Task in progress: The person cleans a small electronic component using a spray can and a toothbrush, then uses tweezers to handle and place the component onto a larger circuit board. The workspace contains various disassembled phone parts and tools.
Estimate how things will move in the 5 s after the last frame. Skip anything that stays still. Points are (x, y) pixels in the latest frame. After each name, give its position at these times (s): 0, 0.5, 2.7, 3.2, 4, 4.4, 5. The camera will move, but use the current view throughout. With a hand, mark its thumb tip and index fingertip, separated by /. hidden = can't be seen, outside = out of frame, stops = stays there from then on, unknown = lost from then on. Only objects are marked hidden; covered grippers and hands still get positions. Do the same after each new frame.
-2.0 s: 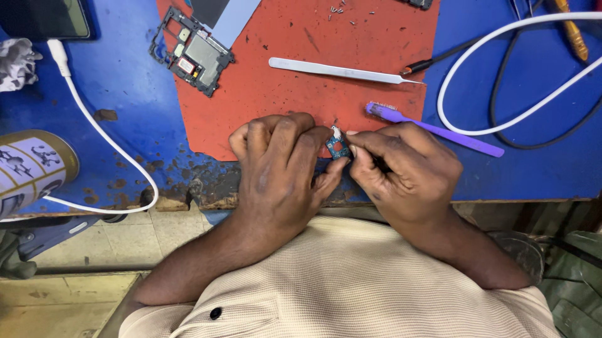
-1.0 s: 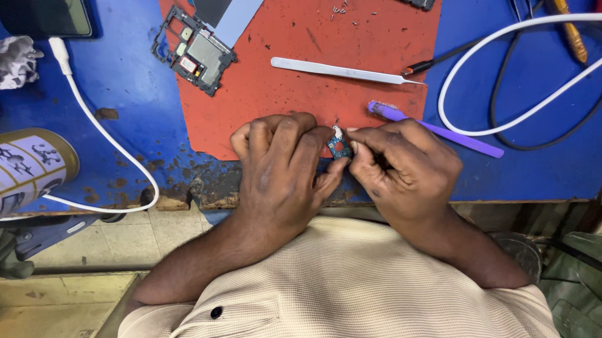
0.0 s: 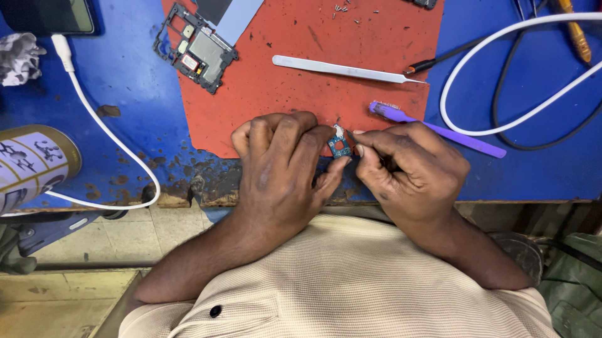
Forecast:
small blue circuit board: (339, 145) (338, 145) outside (453, 8) (370, 75) (338, 88) (336, 97)
small metal scalpel blade: (351, 137) (352, 136) (392, 132) (392, 132) hidden hidden hidden
right hand: (364, 142)/(364, 131) (363, 142)/(365, 131) outside (478, 12)/outside (393, 82)/(411, 65) (365, 93)/(371, 88) (365, 96)/(368, 88)

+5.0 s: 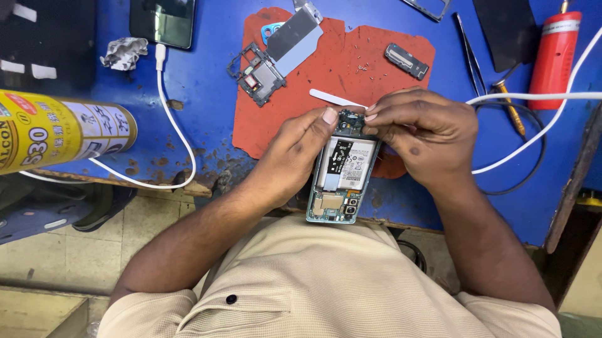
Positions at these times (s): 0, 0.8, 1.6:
right hand: (371, 123)/(375, 116) (372, 128)/(368, 118) (369, 137)/(365, 121)

